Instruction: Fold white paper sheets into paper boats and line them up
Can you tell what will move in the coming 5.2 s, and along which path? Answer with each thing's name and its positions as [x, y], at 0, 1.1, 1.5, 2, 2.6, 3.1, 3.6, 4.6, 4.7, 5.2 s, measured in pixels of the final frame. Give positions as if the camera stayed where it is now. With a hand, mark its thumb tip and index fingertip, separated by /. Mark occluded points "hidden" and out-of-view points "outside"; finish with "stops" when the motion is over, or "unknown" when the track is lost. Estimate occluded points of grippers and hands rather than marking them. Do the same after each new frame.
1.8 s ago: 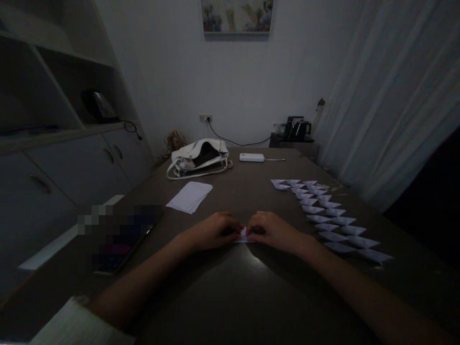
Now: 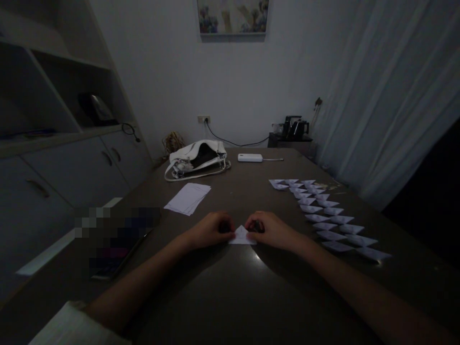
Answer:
folded white paper: [241, 236] [241, 232] [242, 232] [241, 231] [240, 230] [242, 225] [241, 225] [245, 224] [244, 225] [242, 230]
left hand: [236, 236]/[233, 232] [238, 235]/[238, 233] [240, 237]/[239, 240] [237, 231]/[235, 233] [237, 230]/[238, 226] [234, 226]/[236, 227] [238, 222]/[241, 225] [241, 222]/[235, 236] [241, 221]/[238, 235] [243, 225]/[247, 222]
right hand: [250, 235]/[246, 230] [245, 233]/[242, 230] [244, 236]/[246, 240] [246, 232]/[245, 234] [246, 230]/[243, 227] [242, 230]/[240, 225] [244, 216]/[243, 222] [250, 207]/[253, 222] [249, 208]/[253, 223] [246, 213]/[245, 217]

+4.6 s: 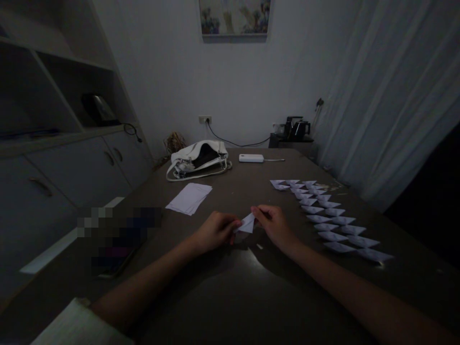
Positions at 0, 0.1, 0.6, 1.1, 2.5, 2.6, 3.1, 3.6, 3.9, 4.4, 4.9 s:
folded white paper: [247, 224] [246, 225] [244, 230] [243, 224] [239, 219] [239, 219] [235, 228] [235, 230] [244, 222] [235, 219] [240, 221]
left hand: [243, 222]/[236, 236] [243, 221]/[239, 235] [245, 225]/[249, 223] [244, 224]/[245, 217] [240, 221]/[240, 220] [241, 220]/[241, 220] [239, 227]/[239, 225] [241, 226]/[239, 224] [244, 227]/[244, 219] [241, 225]/[242, 217] [241, 219]/[238, 212]
right hand: [251, 207]/[255, 223] [250, 209]/[254, 223] [248, 213]/[246, 217] [244, 220]/[245, 210] [241, 221]/[243, 222] [242, 221]/[243, 222] [240, 224]/[241, 221] [243, 223]/[241, 221] [250, 215]/[248, 216] [243, 225]/[241, 224] [240, 224]/[238, 214]

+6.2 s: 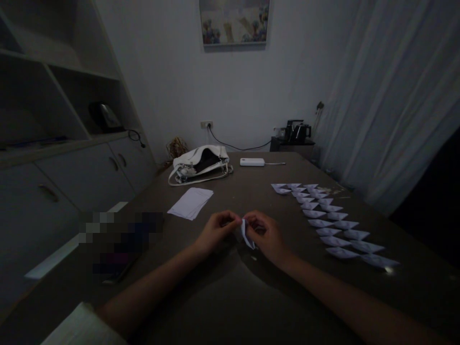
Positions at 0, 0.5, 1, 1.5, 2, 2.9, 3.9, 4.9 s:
folded white paper: [246, 233] [243, 235] [242, 231] [240, 221] [241, 218] [244, 216] [247, 226] [241, 222]
left hand: [243, 221]/[241, 224] [243, 223]/[241, 228] [243, 224]/[243, 225] [243, 219]/[240, 218] [234, 209]/[238, 211] [235, 216]/[237, 212] [246, 225]/[242, 225] [243, 221]/[240, 216]
right hand: [245, 226]/[243, 223] [245, 229]/[244, 226] [247, 228]/[247, 227] [247, 225]/[244, 223] [248, 217]/[247, 217] [254, 213]/[252, 211] [244, 231]/[244, 223] [245, 219]/[241, 222]

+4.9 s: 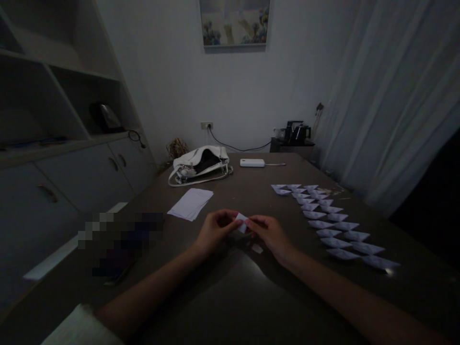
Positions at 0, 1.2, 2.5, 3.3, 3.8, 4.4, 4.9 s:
left hand: [244, 222]/[240, 216] [243, 219]/[239, 224] [241, 219]/[236, 229] [239, 224]/[242, 220] [240, 225]/[239, 225] [240, 221]/[237, 225] [239, 220]/[239, 219]
right hand: [245, 220]/[241, 223] [239, 228]/[241, 239] [241, 226]/[240, 237] [248, 220]/[246, 219] [248, 221]/[242, 220] [247, 220]/[246, 220] [247, 220]/[247, 222]

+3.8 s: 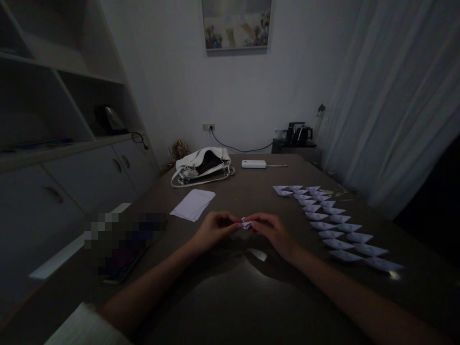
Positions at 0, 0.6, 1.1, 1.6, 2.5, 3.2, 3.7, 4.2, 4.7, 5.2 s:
left hand: [242, 226]/[241, 226] [242, 222]/[239, 226] [242, 220]/[242, 219] [242, 220]/[242, 224] [243, 220]/[244, 226] [245, 224]/[242, 233] [246, 223]/[243, 234] [245, 224]/[241, 236] [247, 232]/[252, 222] [245, 229]/[247, 220]
right hand: [250, 222]/[244, 221] [249, 220]/[248, 220] [249, 221]/[249, 222] [245, 226]/[247, 224] [247, 224]/[248, 223] [246, 225]/[246, 225] [246, 224]/[249, 236] [249, 221]/[251, 230] [249, 220]/[252, 219] [247, 226]/[244, 218]

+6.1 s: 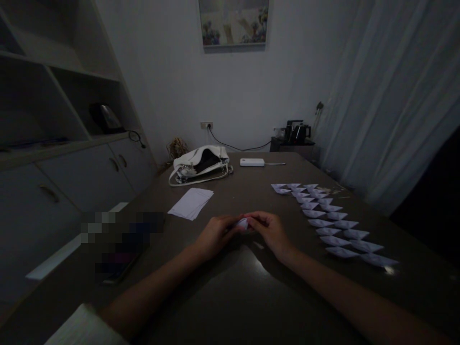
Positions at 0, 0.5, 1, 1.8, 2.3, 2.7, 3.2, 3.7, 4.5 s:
left hand: [242, 229]/[247, 218] [241, 220]/[241, 230] [241, 221]/[244, 217] [241, 221]/[242, 220] [242, 223]/[242, 222] [247, 229]/[245, 232] [246, 227]/[244, 238] [241, 219]/[240, 231] [241, 219]/[239, 225]
right hand: [247, 218]/[243, 217] [245, 219]/[243, 221] [246, 220]/[243, 218] [247, 219]/[244, 217] [248, 216]/[245, 220] [245, 222]/[243, 227] [246, 220]/[246, 226] [242, 224]/[242, 229] [242, 225]/[243, 228]

